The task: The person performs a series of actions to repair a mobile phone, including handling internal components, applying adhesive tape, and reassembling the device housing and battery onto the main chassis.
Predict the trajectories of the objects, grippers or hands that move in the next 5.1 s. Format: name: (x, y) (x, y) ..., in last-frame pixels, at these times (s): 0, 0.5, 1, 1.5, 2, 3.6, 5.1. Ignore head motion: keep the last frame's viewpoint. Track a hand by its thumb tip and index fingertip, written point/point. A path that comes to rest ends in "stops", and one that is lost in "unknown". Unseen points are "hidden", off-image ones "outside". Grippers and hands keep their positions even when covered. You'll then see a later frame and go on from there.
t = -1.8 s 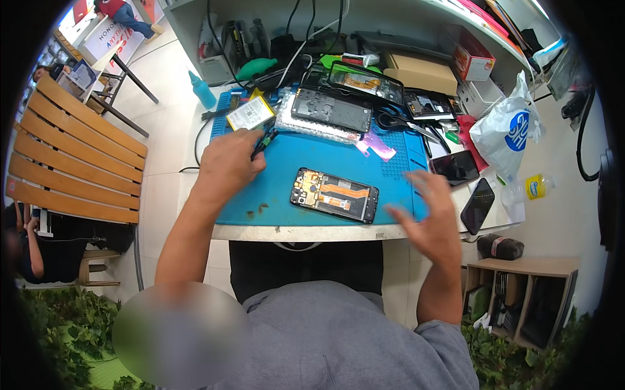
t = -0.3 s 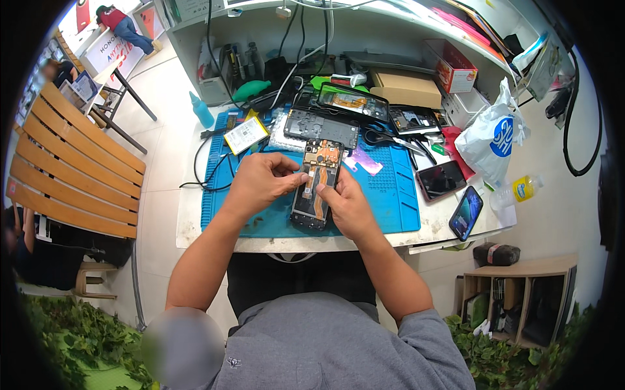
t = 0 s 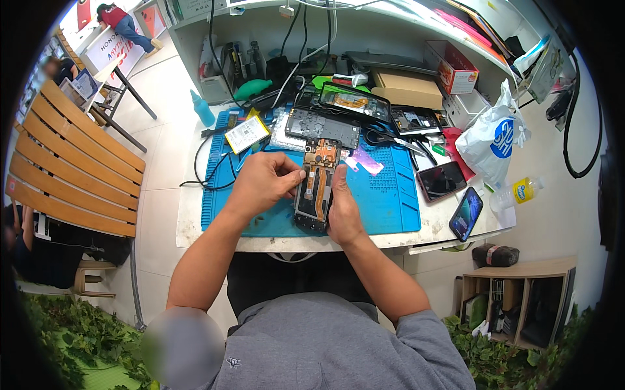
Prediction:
left hand: (305, 173)/(298, 178) (302, 181)/(293, 182) (306, 192)/(299, 193) (307, 195)/(296, 186) (297, 200)/(289, 196) (320, 189)/(308, 208) (317, 178)/(304, 179)

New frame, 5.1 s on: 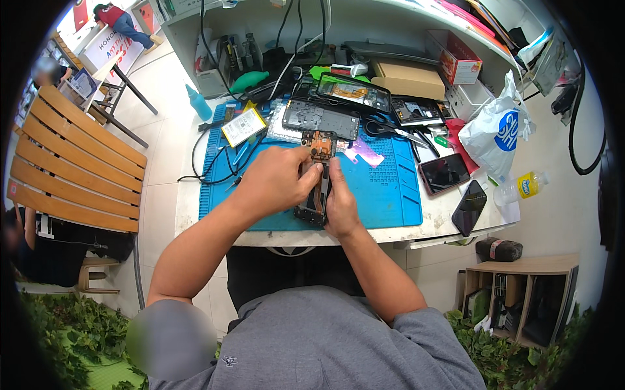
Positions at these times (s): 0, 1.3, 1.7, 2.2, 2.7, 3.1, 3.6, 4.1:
open phone chassis with orange flex cables: (317, 179) (318, 172) (321, 169) (319, 156) (316, 173) (314, 175) (315, 176) (316, 170)
clear plastic film: hidden (319, 198) (325, 199) (321, 202) (318, 205) (316, 207) (307, 208) hidden
left hand: (315, 170)/(302, 172) (311, 210)/(311, 203) (334, 217)/(335, 176) (319, 191)/(314, 186) (313, 205)/(308, 202) (308, 209)/(299, 211) (304, 202)/(300, 204) (313, 213)/(328, 188)
right hand: (335, 159)/(302, 156) (337, 147)/(305, 149) (340, 146)/(313, 147) (335, 145)/(307, 147) (332, 145)/(301, 151) (329, 148)/(300, 153) (331, 148)/(300, 152) (337, 143)/(306, 148)

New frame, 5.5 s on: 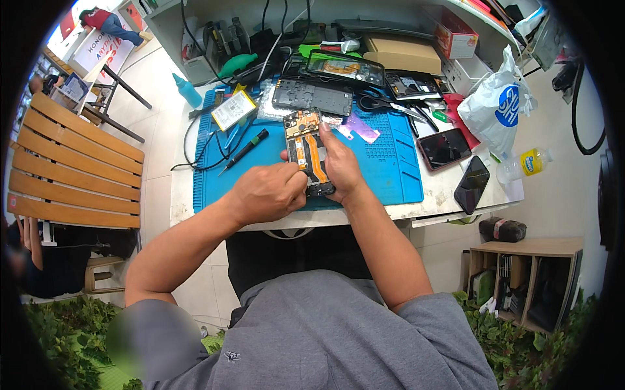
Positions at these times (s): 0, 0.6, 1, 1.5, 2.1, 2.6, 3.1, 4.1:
open phone chassis with orange flex cables: (309, 153) (313, 153) (310, 156) (310, 156) (314, 172) (303, 170) (318, 176) (318, 176)
clear plastic film: hidden (249, 162) (240, 164) (234, 167) (198, 131) (259, 140) (340, 170) hidden
left hand: (296, 187)/(291, 187) (243, 153)/(244, 159) (230, 152)/(233, 159) (226, 153)/(230, 156) (189, 123)/(192, 116) (253, 149)/(250, 132) (326, 182)/(326, 164) (213, 177)/(215, 167)
right hand: (324, 123)/(294, 129) (332, 123)/(294, 130) (309, 163)/(297, 131) (304, 156)/(297, 132) (312, 169)/(303, 146) (311, 168)/(308, 140) (351, 175)/(349, 161) (523, 176)/(523, 170)

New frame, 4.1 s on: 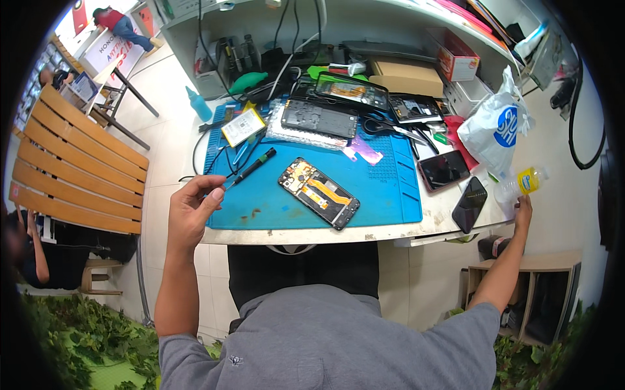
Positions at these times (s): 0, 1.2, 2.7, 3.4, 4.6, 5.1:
left hand: (222, 191)/(223, 181) (243, 138)/(244, 116) (288, 177)/(287, 159) (294, 169)/(297, 156) (324, 229)/(316, 210) (326, 233)/(324, 205)
right hand: (516, 195)/(516, 189) (367, 215)/(373, 193) (334, 229)/(345, 186) (330, 234)/(343, 190) stops

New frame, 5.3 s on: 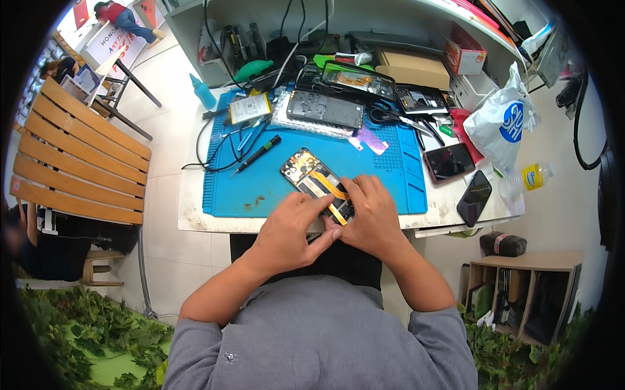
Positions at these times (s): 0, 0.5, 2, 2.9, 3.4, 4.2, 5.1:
open phone chassis with orange flex cables: (318, 185) (318, 185) (327, 193) (335, 196) (323, 179) stops
white phone battery with yellow edges: (250, 108) (253, 108) (265, 184) (256, 187) (281, 171) (312, 176) (313, 178)
left hand: (333, 233)/(331, 198) (262, 125)/(263, 102) (270, 175)/(266, 158) (254, 208)/(250, 181) (275, 198)/(275, 168) (303, 202)/(311, 175) (297, 202)/(308, 182)
right hand: (331, 218)/(344, 178) (327, 218)/(342, 184) (347, 186)/(350, 175) (371, 187)/(356, 165) (347, 199)/(352, 165) (351, 199)/(350, 155) (349, 204)/(342, 191)

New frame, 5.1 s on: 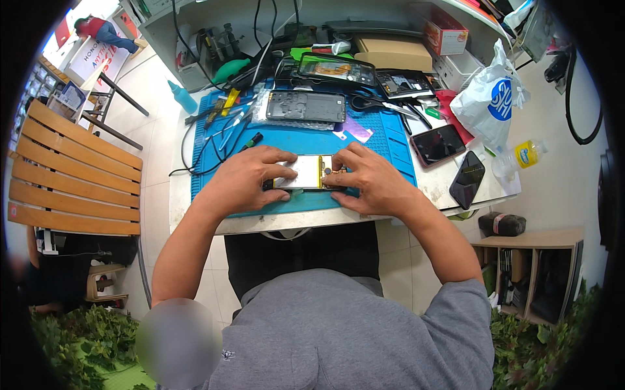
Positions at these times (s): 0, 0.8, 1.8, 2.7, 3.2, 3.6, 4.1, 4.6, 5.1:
open phone chassis with orange flex cables: (312, 173) (313, 173) (326, 174) (306, 173) stops
white phone battery with yellow edges: (298, 173) (298, 173) (315, 171) (297, 172) stops
dark gray phone inner housing: (306, 107) (306, 107) (306, 107) (306, 107) (302, 107) (307, 104) (305, 102) (306, 104) (298, 91)
bubble-wrapped phone part: (293, 123) (293, 123) (293, 123) (293, 123) (285, 123) (282, 120) (233, 116) (220, 122) (278, 124)
left hand: (284, 198)/(293, 177) (286, 193)/(291, 177) (315, 203)/(321, 184) (244, 116)/(243, 110) (260, 134)/(273, 88) (258, 130)/(263, 93) (205, 137)/(202, 100) (189, 144)/(183, 101) (242, 133)/(233, 101)
right hand: (337, 196)/(328, 183) (336, 197)/(328, 183) (336, 195)/(336, 156) (359, 177)/(360, 164) (323, 130)/(323, 91) (326, 125)/(329, 86) (321, 124)/(327, 90) (310, 138)/(319, 88) (290, 152)/(289, 100)

